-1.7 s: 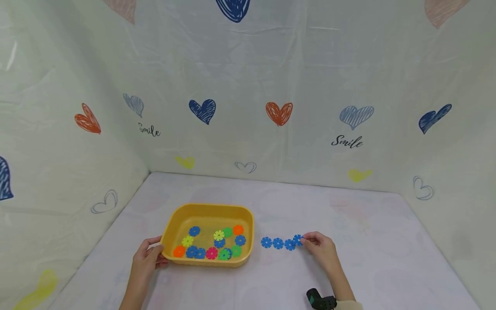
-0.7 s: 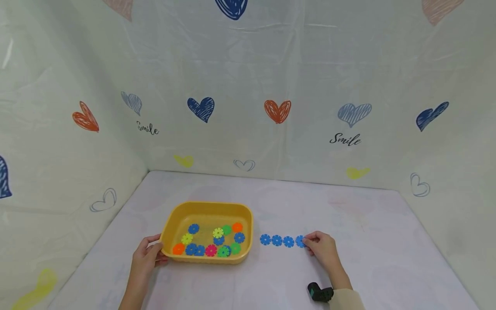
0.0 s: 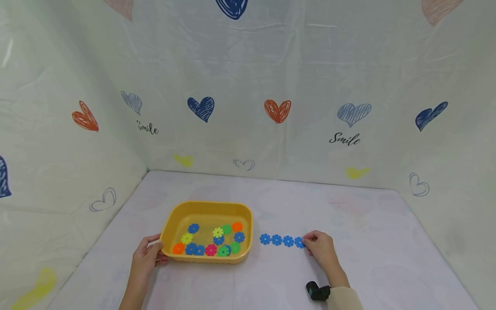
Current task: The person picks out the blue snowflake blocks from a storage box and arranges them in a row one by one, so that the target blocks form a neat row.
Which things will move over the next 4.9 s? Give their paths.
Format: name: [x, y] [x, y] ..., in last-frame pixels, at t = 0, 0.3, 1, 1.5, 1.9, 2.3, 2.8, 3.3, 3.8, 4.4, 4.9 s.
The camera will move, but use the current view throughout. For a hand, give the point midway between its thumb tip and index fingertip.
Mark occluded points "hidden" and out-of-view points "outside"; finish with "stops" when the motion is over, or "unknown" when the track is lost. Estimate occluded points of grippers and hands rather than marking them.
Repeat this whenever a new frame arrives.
blue snowflake block: [228, 250] [228, 250] [228, 250] [228, 250] [228, 250] [228, 250] [226, 250] [225, 250] [223, 250] [221, 247] [218, 244]
right hand: [303, 243] [303, 243] [303, 238] [275, 227] [246, 230] [226, 237] [217, 248] [219, 253] [218, 255] [218, 253] [217, 248]

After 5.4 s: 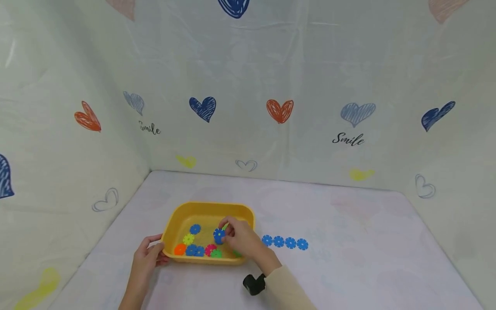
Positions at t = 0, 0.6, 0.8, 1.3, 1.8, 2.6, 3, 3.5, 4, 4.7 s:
blue snowflake block: [219, 234] [249, 231] [265, 232] [300, 239] [314, 243] stops
right hand: [218, 237] [249, 232] [266, 233] [303, 241] [320, 247] [321, 250] [320, 252] [321, 252] [320, 250] [287, 234]

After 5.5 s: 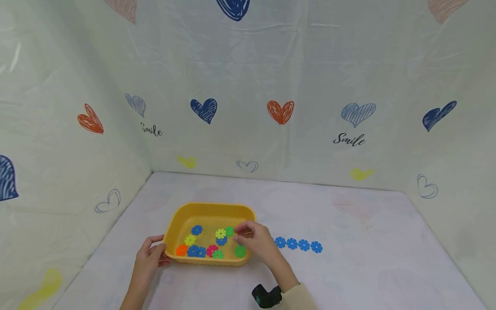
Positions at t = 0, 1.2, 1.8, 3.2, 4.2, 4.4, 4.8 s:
blue snowflake block: [201, 252] [201, 252] [200, 252] [205, 250] [240, 231] [253, 233] [286, 235]
right hand: [231, 237] [193, 251] [196, 256] [202, 251] [241, 233] [255, 233] [289, 238]

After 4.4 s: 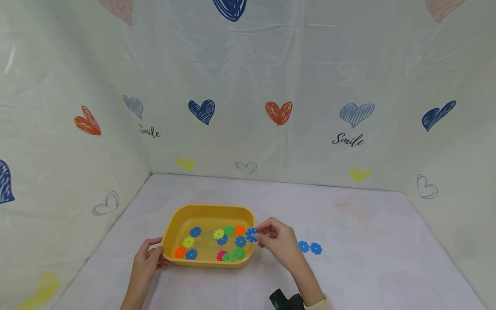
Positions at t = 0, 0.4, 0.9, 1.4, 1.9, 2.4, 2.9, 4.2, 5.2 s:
blue snowflake block: [252, 235] [285, 237] [319, 245] [328, 247] [329, 249] [329, 249] [328, 250] hidden [328, 250]
right hand: [254, 235] [288, 239] [323, 247] [333, 250] [334, 251] [334, 252] [333, 253] [305, 238] [230, 238]

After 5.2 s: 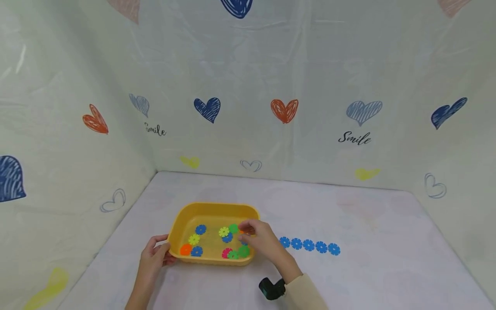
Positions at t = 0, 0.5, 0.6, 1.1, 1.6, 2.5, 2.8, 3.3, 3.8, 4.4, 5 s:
blue snowflake block: [245, 240] [245, 240] [245, 239] [244, 241] [244, 243] [240, 234] [249, 236] [283, 237] [322, 241] [347, 249] [349, 251]
right hand: [235, 236] [237, 240] [239, 241] [242, 242] [242, 244] [239, 235] [250, 237] [286, 241] [326, 247] [352, 256] [355, 256]

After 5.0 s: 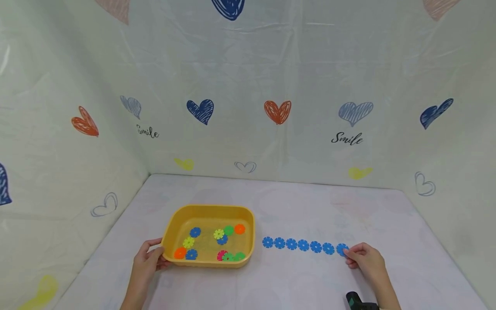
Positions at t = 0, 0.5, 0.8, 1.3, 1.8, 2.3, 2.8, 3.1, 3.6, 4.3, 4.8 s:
right hand: [349, 255] [348, 256] [348, 256] [348, 256] [348, 256] [343, 250] [313, 239] [276, 236] [225, 239] [218, 242] [219, 244]

